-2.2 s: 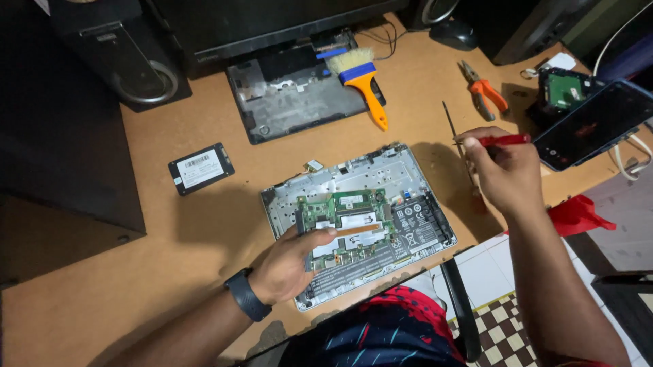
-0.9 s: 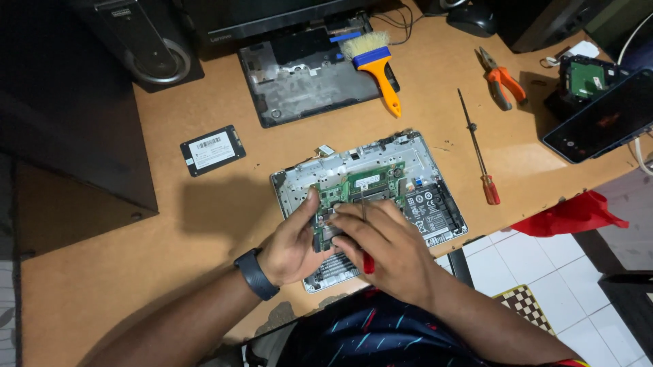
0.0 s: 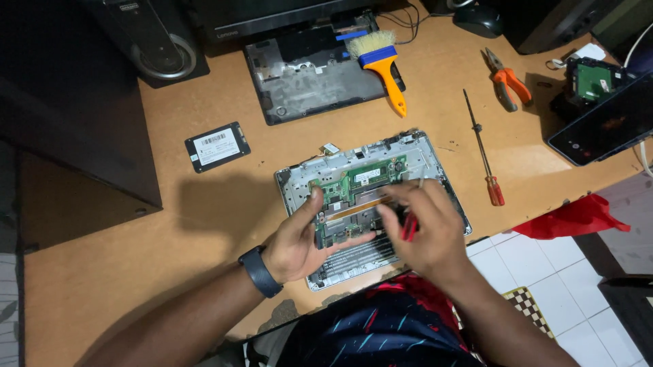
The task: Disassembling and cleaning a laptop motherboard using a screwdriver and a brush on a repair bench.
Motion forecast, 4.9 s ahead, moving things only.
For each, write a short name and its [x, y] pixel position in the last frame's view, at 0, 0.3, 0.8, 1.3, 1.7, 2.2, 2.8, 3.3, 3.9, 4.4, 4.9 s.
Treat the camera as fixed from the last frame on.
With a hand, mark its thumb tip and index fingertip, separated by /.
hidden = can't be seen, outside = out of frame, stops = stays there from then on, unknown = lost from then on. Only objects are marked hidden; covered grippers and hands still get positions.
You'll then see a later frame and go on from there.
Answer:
green laptop motherboard: [359, 202] [358, 202] [359, 203] [360, 202] [360, 203] [360, 201] [361, 201] [357, 202] [251, 149] [243, 208] [252, 216]
flat black heatsink with copper pipe: [356, 209] [360, 207] [361, 208] [363, 210] [363, 211] [365, 216] [395, 231] [443, 196] [469, 106] [433, 99] [431, 96]
short red-handled screwdriver: [411, 219] [426, 219] [430, 217] [431, 214] [430, 216] [431, 212] [474, 233] [523, 230] [512, 137] [463, 109] [470, 113]
left hand: [318, 185]/[364, 190] [317, 187]/[356, 180] [315, 184]/[361, 181] [318, 185]/[366, 184] [318, 186]/[365, 185] [317, 182]/[368, 190] [315, 188]/[361, 198] [317, 184]/[327, 176] [196, 164]/[246, 121] [195, 224]/[240, 195] [214, 233]/[249, 199]
right hand: [382, 206]/[384, 191] [396, 209]/[402, 195] [397, 210]/[405, 196] [402, 212]/[408, 200] [401, 210]/[401, 188] [400, 210]/[401, 198] [436, 226]/[439, 226] [487, 210]/[494, 216] [489, 130]/[495, 131] [456, 123]/[455, 116] [468, 120]/[455, 106]

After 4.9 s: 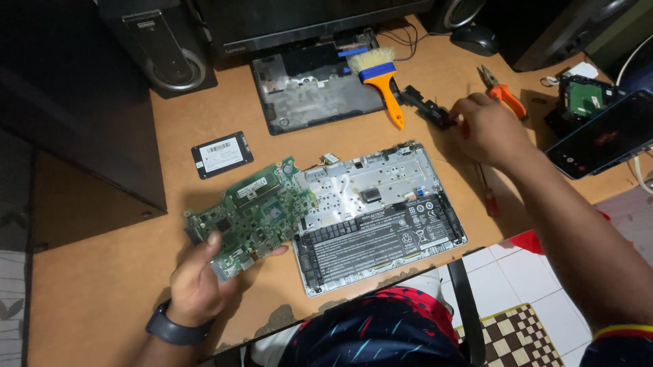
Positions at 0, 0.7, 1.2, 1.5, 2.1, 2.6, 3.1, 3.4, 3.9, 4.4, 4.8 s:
green laptop motherboard: [253, 216] [339, 244] [352, 258] [346, 261] [352, 258] [352, 253] [356, 254] stops
short red-handled screwdriver: [465, 124] [532, 251] [462, 277] [457, 274] [476, 279] [458, 267] [457, 261] [465, 260] [461, 265] [470, 253] [453, 265]
left hand: [216, 230]/[251, 200] [314, 283]/[309, 274] [334, 304]/[340, 256] [329, 307]/[358, 263] [338, 299]/[348, 231] [339, 295]/[348, 240] [345, 295]/[350, 241] [349, 294]/[359, 242] [352, 293]/[356, 234] [351, 291]/[353, 230] [356, 294]/[351, 233]
right hand: [463, 131]/[451, 118] [505, 275]/[517, 235] [412, 264]/[438, 261] [418, 261]/[432, 260] [439, 260]/[454, 265] [421, 255]/[432, 257] [422, 251]/[428, 254] [427, 248]/[436, 249] [426, 254]/[429, 255] [440, 253]/[447, 246] [426, 262]/[432, 256]

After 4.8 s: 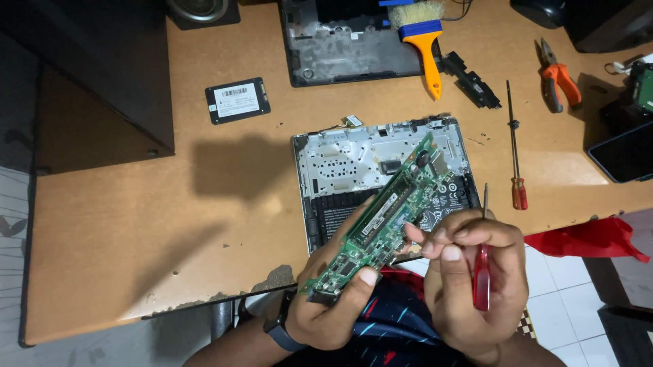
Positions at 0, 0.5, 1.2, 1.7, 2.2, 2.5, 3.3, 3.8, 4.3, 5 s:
short red-handled screwdriver: [482, 255] [476, 257] [486, 250] [488, 242] [472, 248] [480, 250] [472, 259] [471, 260] [496, 264] [494, 255]
left hand: [368, 270]/[371, 204] [372, 271]/[370, 204] [372, 271]/[375, 203] [371, 269]/[371, 200] [371, 265]/[370, 200] [372, 267]/[368, 203] [373, 269]/[366, 213] [372, 270]/[368, 211] [380, 263]/[382, 201] [375, 258]/[373, 199]
right hand: [450, 247]/[460, 242] [444, 249]/[452, 244] [452, 242]/[464, 238] [454, 236]/[464, 231] [440, 241]/[448, 233] [441, 243]/[454, 238] [437, 253]/[445, 248] [439, 252]/[444, 249] [459, 252]/[474, 250] [457, 247]/[469, 244]

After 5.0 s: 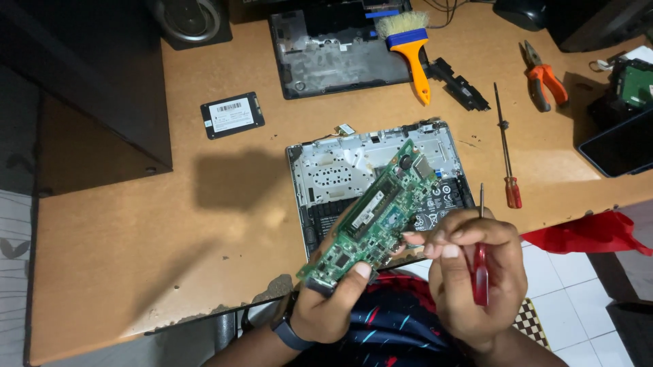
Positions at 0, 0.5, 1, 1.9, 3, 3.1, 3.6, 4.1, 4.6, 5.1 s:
green laptop motherboard: [371, 220] [359, 216] [385, 234] [398, 216] [367, 203] [367, 205] [370, 208] [364, 206] stops
short red-handled screwdriver: [481, 253] [618, 242] [526, 236] [455, 253] [497, 222] [490, 219] [465, 234] [487, 246] [484, 242] [473, 244]
left hand: [366, 262]/[362, 204] [345, 268]/[334, 255] [347, 278]/[343, 275] [283, 237]/[237, 178] [343, 227]/[327, 262] [345, 227]/[330, 263] [348, 233]/[323, 265] [339, 231]/[335, 261] [336, 226]/[321, 255] [333, 228]/[332, 239]
right hand: [446, 247]/[456, 244] [603, 225]/[629, 194] [522, 245]/[504, 218] [455, 222]/[450, 234] [473, 214]/[467, 204] [462, 211]/[460, 198] [441, 223]/[438, 212] [463, 233]/[460, 221] [457, 230]/[456, 218] [450, 233]/[448, 220]

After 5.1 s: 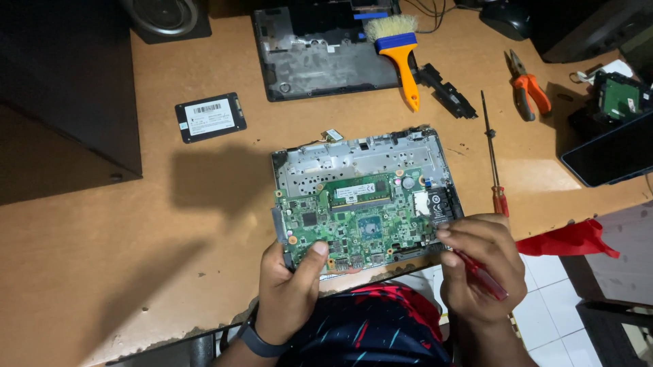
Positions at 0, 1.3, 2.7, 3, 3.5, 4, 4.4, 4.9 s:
green laptop motherboard: [353, 221] [353, 222] [355, 223] [355, 224] [354, 224] [358, 228] [361, 231] [363, 235]
short red-handled screwdriver: [469, 263] [474, 263] [480, 267] [483, 263] [479, 270] [452, 211] [446, 218] [454, 219]
left hand: [321, 244]/[319, 256] [323, 243]/[315, 267] [324, 244]/[318, 263] [323, 246]/[321, 258] [324, 246]/[315, 268] [325, 250]/[326, 263] [331, 255]/[318, 279] [332, 255]/[327, 268]
right hand: [446, 252]/[442, 237] [451, 249]/[445, 242] [454, 252]/[447, 245] [456, 250]/[450, 241] [451, 256]/[446, 245] [430, 222]/[440, 189] [435, 206]/[434, 219] [438, 211]/[438, 226]

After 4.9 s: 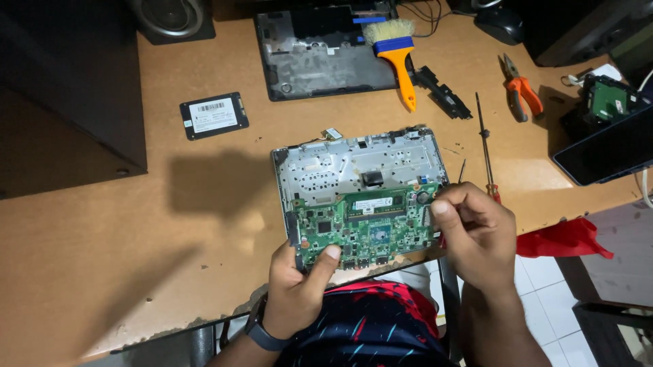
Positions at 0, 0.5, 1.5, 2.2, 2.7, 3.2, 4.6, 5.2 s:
green laptop motherboard: [363, 228] [363, 227] [386, 190] [395, 193] [413, 196] [427, 188] [428, 177] [420, 161]
short red-handled screwdriver: [450, 212] [454, 201] [450, 231] [459, 234] [464, 235] [480, 237] [483, 222] [498, 182]
left hand: [333, 247]/[328, 260] [333, 246]/[330, 258] outside/[390, 321] unknown
right hand: [434, 204]/[434, 219] [435, 201]/[441, 220] [444, 205]/[443, 211] [450, 207]/[446, 217] [466, 213]/[461, 219] [482, 213]/[475, 219] [487, 197]/[479, 203] [494, 156]/[479, 167]

